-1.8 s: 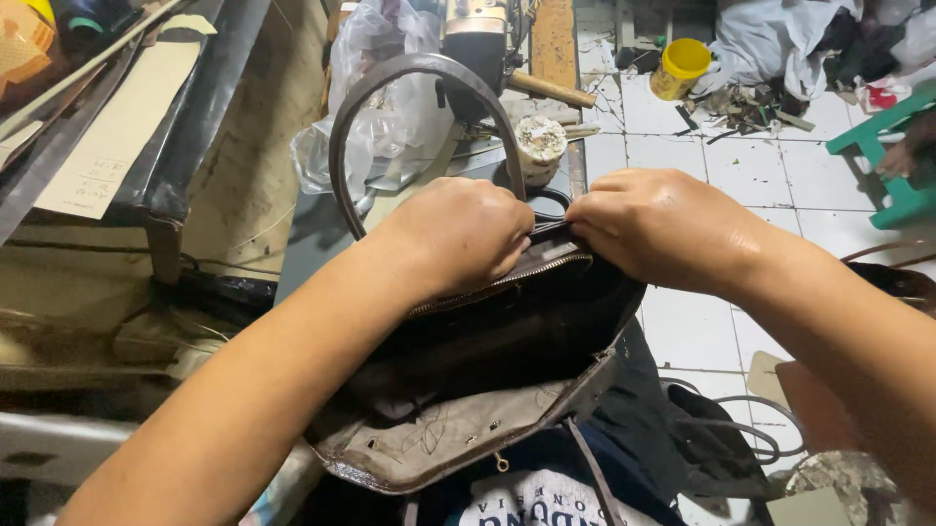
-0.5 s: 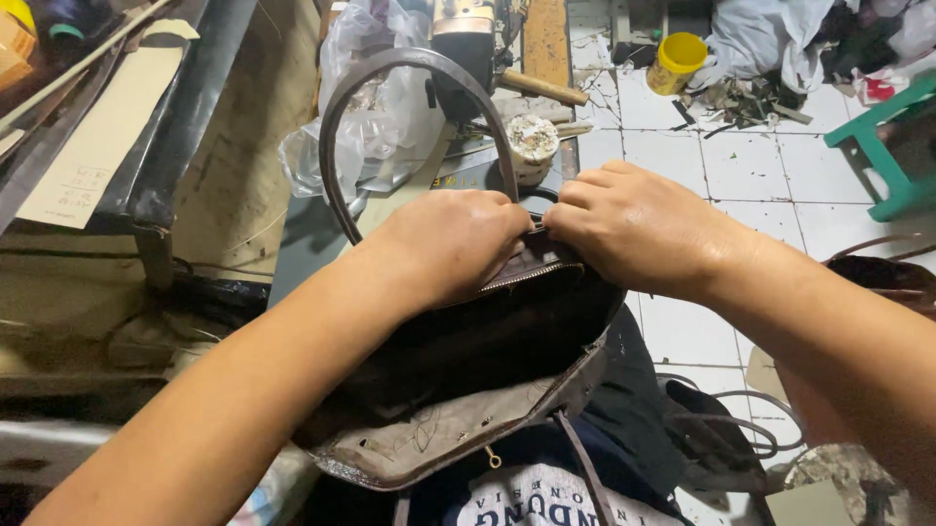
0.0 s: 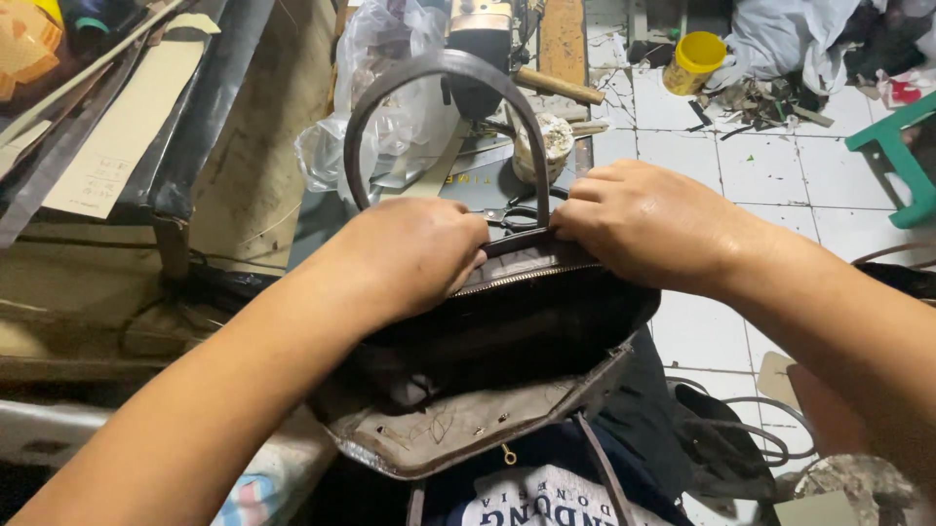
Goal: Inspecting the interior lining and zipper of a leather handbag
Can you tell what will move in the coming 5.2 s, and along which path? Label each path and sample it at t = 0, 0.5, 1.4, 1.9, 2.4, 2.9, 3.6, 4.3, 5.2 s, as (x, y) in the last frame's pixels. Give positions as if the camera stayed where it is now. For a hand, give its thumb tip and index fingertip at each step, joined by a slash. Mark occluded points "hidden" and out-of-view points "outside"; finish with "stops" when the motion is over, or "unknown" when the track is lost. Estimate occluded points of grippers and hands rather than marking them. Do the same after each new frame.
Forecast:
left hand: (482, 260)/(466, 251) (420, 261)/(420, 264) (387, 272)/(367, 272) (365, 292)/(348, 292) (359, 314)/(348, 286) (349, 291)/(343, 284) (347, 293)/(354, 282) (340, 284)/(340, 293) (365, 279)/(358, 284)
right hand: (571, 238)/(571, 233) (536, 241)/(543, 243) (442, 269)/(441, 255) (406, 263)/(419, 260) (396, 264)/(402, 258) (385, 263)/(397, 260) (395, 269)/(397, 270) (391, 266)/(396, 269) (444, 252)/(446, 257)

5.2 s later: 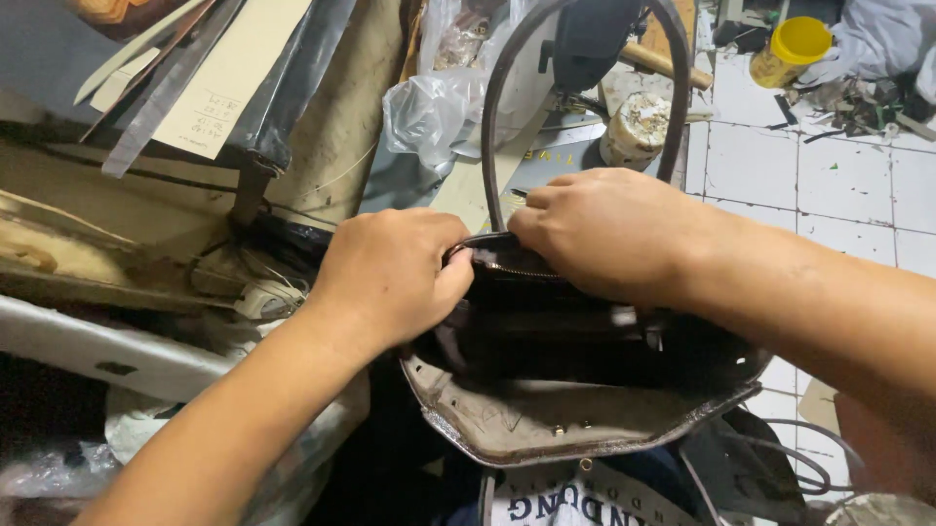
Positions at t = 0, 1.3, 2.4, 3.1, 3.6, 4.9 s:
left hand: (460, 256)/(450, 259) (543, 238)/(518, 242) (619, 232)/(608, 231) (622, 220)/(621, 228) (605, 236)/(603, 245) (473, 272)/(473, 270)
right hand: (546, 237)/(544, 242) (667, 240)/(676, 238) (743, 247)/(731, 228) (723, 222)/(744, 238) (681, 239)/(670, 222) (692, 229)/(684, 218)

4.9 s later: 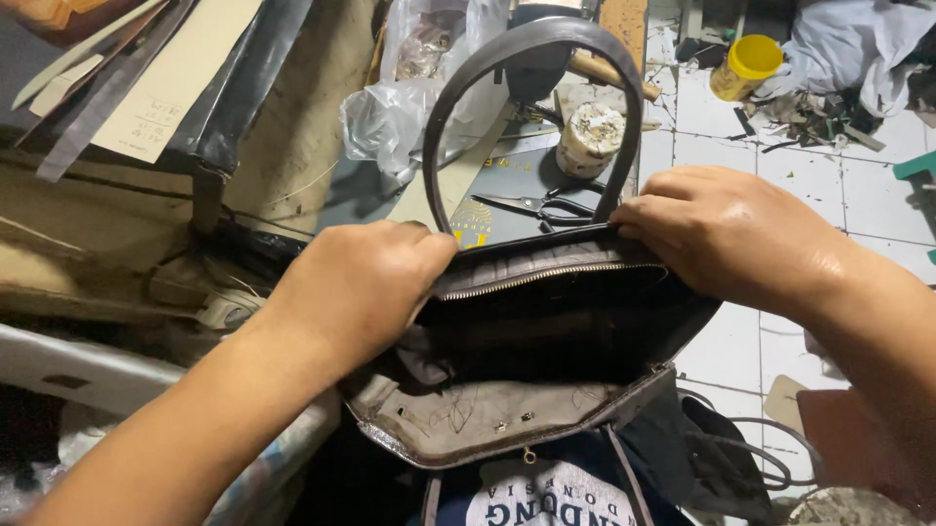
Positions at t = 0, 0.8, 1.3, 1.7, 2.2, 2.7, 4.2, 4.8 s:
dark brown leather handbag: (524, 342) (527, 329) (527, 328) (528, 331) (523, 323) (515, 310) (560, 287) (578, 252)
left hand: (419, 274)/(419, 273) (454, 266)/(439, 221) (459, 261)/(464, 236) (452, 258)/(462, 239) (448, 237)/(442, 207) (497, 183)/(486, 124) outside/(528, 485) (436, 345)/(462, 304)
right hand: (628, 231)/(621, 221) (633, 234)/(626, 227) (608, 236)/(602, 211) (614, 243)/(605, 207) (599, 233)/(584, 163) outside/(664, 448) (811, 35)/(729, 73) (718, 435)/(757, 272)

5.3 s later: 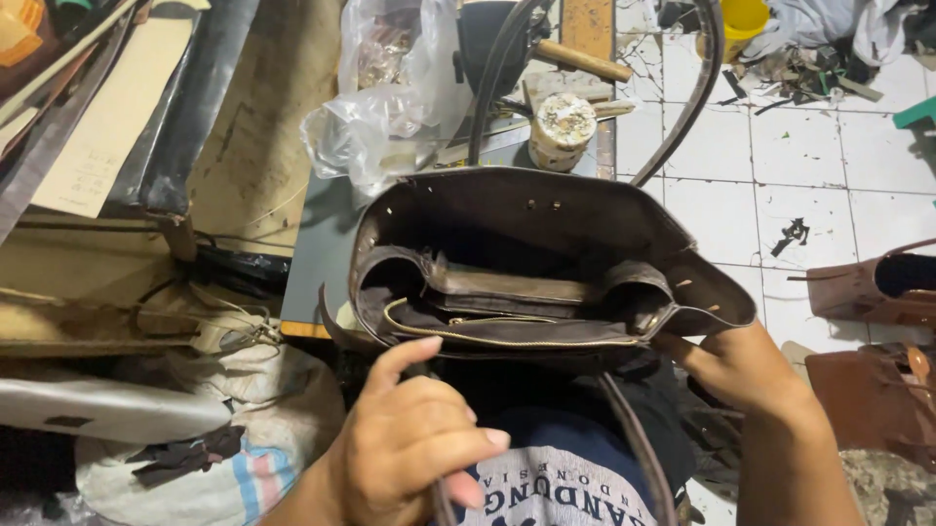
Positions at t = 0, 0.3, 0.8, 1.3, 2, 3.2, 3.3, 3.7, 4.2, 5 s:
dark brown leather handbag: (534, 270) (535, 270) (537, 272) (532, 277) (531, 293) stops
left hand: (481, 496)/(497, 435) (337, 433)/(384, 378) (406, 262)/(417, 231) (393, 253)/(396, 265) (400, 222)/(389, 241) (425, 211)/(419, 213) (420, 211)/(411, 212) (405, 224)/(405, 205) (424, 255)/(424, 237) (400, 249)/(393, 231)
right hand: (652, 332)/(648, 298) (678, 354)/(664, 306) (774, 322)/(770, 306) (558, 337)/(566, 314) (498, 281)/(516, 253) (513, 274)/(478, 249) (518, 278)/(484, 247) (519, 277)/(484, 246) (521, 267)/(485, 242) (510, 261)/(486, 247)

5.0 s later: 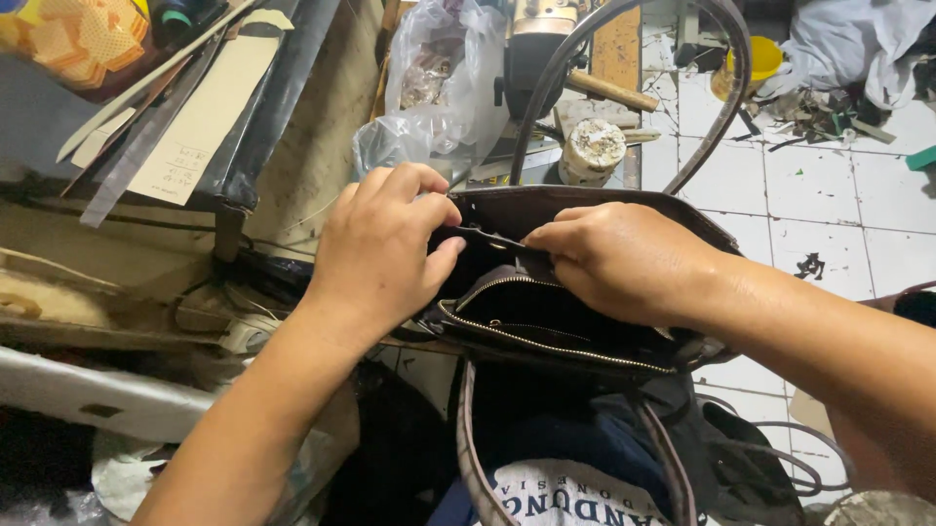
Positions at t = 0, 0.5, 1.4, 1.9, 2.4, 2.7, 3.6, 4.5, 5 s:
dark brown leather handbag: (573, 295) (565, 296) (552, 293) (556, 292) (557, 295) (557, 295) (550, 290) (556, 291) (557, 293)
left hand: (450, 248)/(446, 230) (450, 237)/(446, 225) (414, 230)/(432, 224) (457, 234)/(442, 235) (442, 243)/(431, 234) (443, 241)/(433, 244) (431, 236)/(428, 221) (446, 227)/(432, 232) (439, 223)/(430, 228)
right hand: (553, 263)/(530, 250) (521, 230)/(503, 210) (528, 228)/(519, 224) (511, 221)/(517, 222) (497, 216)/(506, 220) (500, 223)/(507, 233) (498, 224)/(504, 236) (492, 222)/(501, 226) (491, 219)/(503, 226)

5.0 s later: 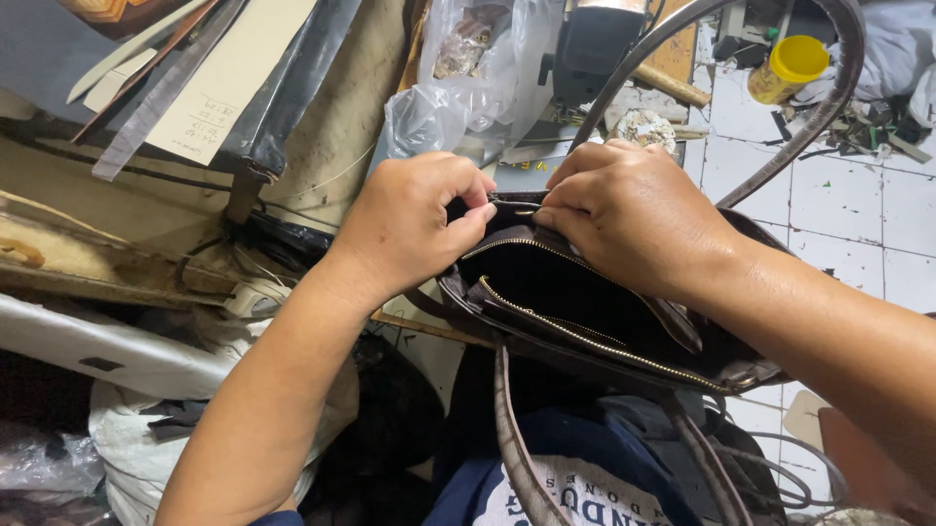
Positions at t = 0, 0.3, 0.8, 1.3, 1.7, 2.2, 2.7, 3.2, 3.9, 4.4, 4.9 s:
left hand: (482, 210)/(473, 215) (483, 209)/(471, 211) (479, 209)/(470, 210) (479, 206)/(471, 204) (486, 223)/(501, 150) (406, 168)/(444, 152) (463, 214)/(479, 181) (492, 213)/(496, 197) (492, 209)/(495, 199) (492, 212)/(495, 201) (487, 220)/(498, 192)
right hand: (537, 211)/(548, 219) (540, 211)/(545, 222) (538, 213)/(549, 221) (537, 213)/(552, 220) (540, 213)/(551, 220) (537, 214)/(548, 218) (536, 215)/(549, 221) (538, 215)/(549, 222) (535, 224)/(547, 226) (568, 254)/(605, 250) (594, 228)/(573, 204)

